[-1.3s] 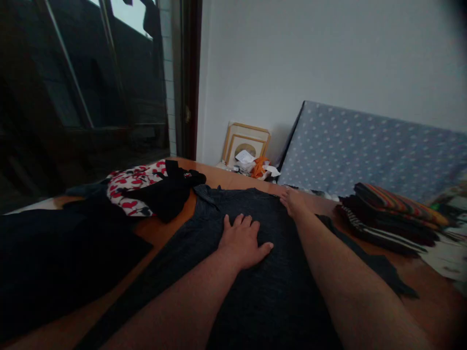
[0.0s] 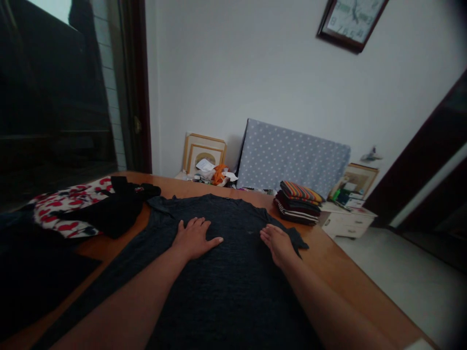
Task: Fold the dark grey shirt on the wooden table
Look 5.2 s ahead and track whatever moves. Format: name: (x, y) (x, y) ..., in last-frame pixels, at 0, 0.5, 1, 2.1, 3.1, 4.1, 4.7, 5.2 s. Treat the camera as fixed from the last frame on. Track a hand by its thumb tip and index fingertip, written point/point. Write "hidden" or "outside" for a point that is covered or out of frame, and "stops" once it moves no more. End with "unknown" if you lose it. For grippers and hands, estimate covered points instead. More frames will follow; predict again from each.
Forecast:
dark grey shirt: (219, 262) (224, 267) (218, 282) stops
left hand: (222, 238)/(212, 225) (222, 231)/(212, 224) (163, 200)/(174, 208) (62, 327)/(62, 330) outside outside outside outside
right hand: (265, 228)/(267, 227) (279, 237)/(282, 235) (277, 239)/(280, 235) (273, 240)/(274, 238) outside/(283, 333) outside outside outside

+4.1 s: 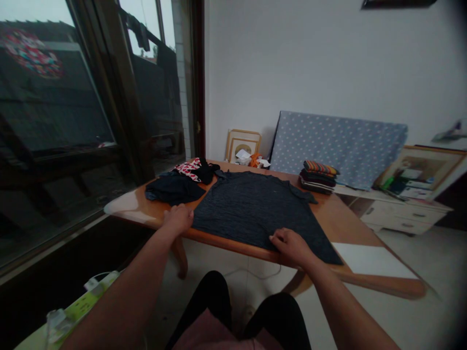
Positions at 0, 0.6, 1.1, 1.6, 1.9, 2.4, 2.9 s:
left hand: (194, 217)/(194, 219) (207, 227)/(210, 228) (210, 228)/(211, 228) (206, 226)/(205, 228) (199, 225)/(201, 225) (215, 220)/(213, 221) (244, 207)/(242, 208)
right hand: (272, 238)/(274, 244) (258, 245)/(257, 243) (259, 240)/(258, 243) (247, 240)/(243, 238) (246, 241)/(242, 238) (292, 238)/(288, 239) (317, 242)/(314, 246)

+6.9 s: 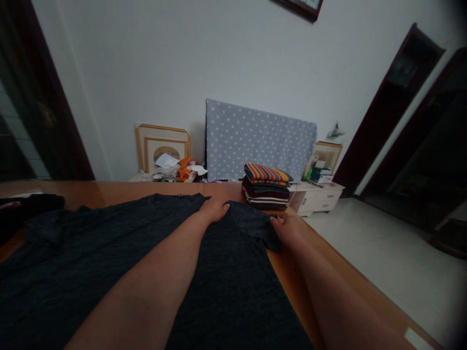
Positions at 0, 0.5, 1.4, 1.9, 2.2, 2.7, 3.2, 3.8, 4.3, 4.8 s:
dark grey shirt: (153, 270) (153, 269) (150, 272) (151, 273) (150, 272) (151, 270) (149, 272) (148, 272) (145, 273) (145, 276)
right hand: (273, 219)/(278, 219) (271, 218)/(280, 223) (258, 214)/(257, 218) (258, 242)/(264, 242) (252, 237)/(251, 237) (252, 244)/(252, 242) (253, 244)/(251, 242) (254, 246)/(252, 243) (255, 249)/(252, 242) (253, 244)/(251, 247)

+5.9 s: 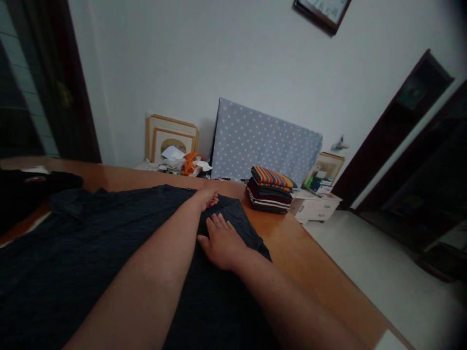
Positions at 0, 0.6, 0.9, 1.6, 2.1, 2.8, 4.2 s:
dark grey shirt: (146, 262) (146, 262) (146, 262) (146, 262) (146, 262) (146, 262) (156, 279)
right hand: (200, 238)/(208, 221) (181, 280)/(189, 247) (172, 287)/(187, 248) (165, 294)/(184, 254) (164, 298)/(184, 257) (149, 267)/(166, 254) (113, 218)/(118, 217)

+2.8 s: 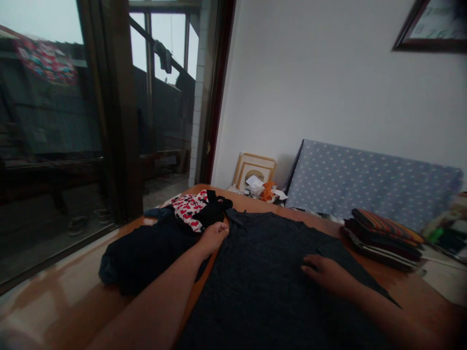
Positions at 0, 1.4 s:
dark grey shirt: (266, 279) (277, 281)
left hand: (230, 232)/(231, 232) (229, 245)/(234, 243)
right hand: (304, 268)/(302, 263) (265, 228)/(264, 228)

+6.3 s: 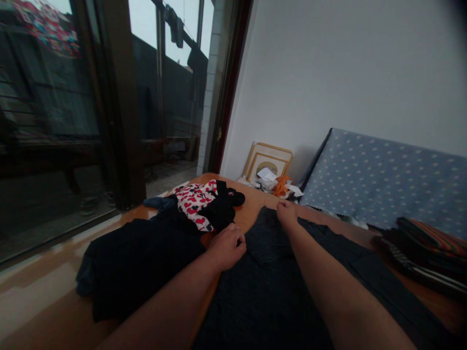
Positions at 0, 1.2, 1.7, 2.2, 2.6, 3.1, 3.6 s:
dark grey shirt: (296, 285) (300, 293) (298, 298) (295, 294) (297, 296) (301, 307) (295, 311)
left hand: (244, 246)/(245, 246) (234, 230)/(237, 231) (235, 230)/(237, 230) (231, 228)/(233, 226) (239, 240)/(245, 235) (236, 241)/(240, 240) (232, 235)/(239, 235)
right hand: (278, 205)/(275, 205) (258, 222)/(257, 219) (246, 247)/(248, 243) (239, 241)/(239, 240) (260, 230)/(258, 229) (261, 247)/(260, 241) (226, 306)/(222, 286)

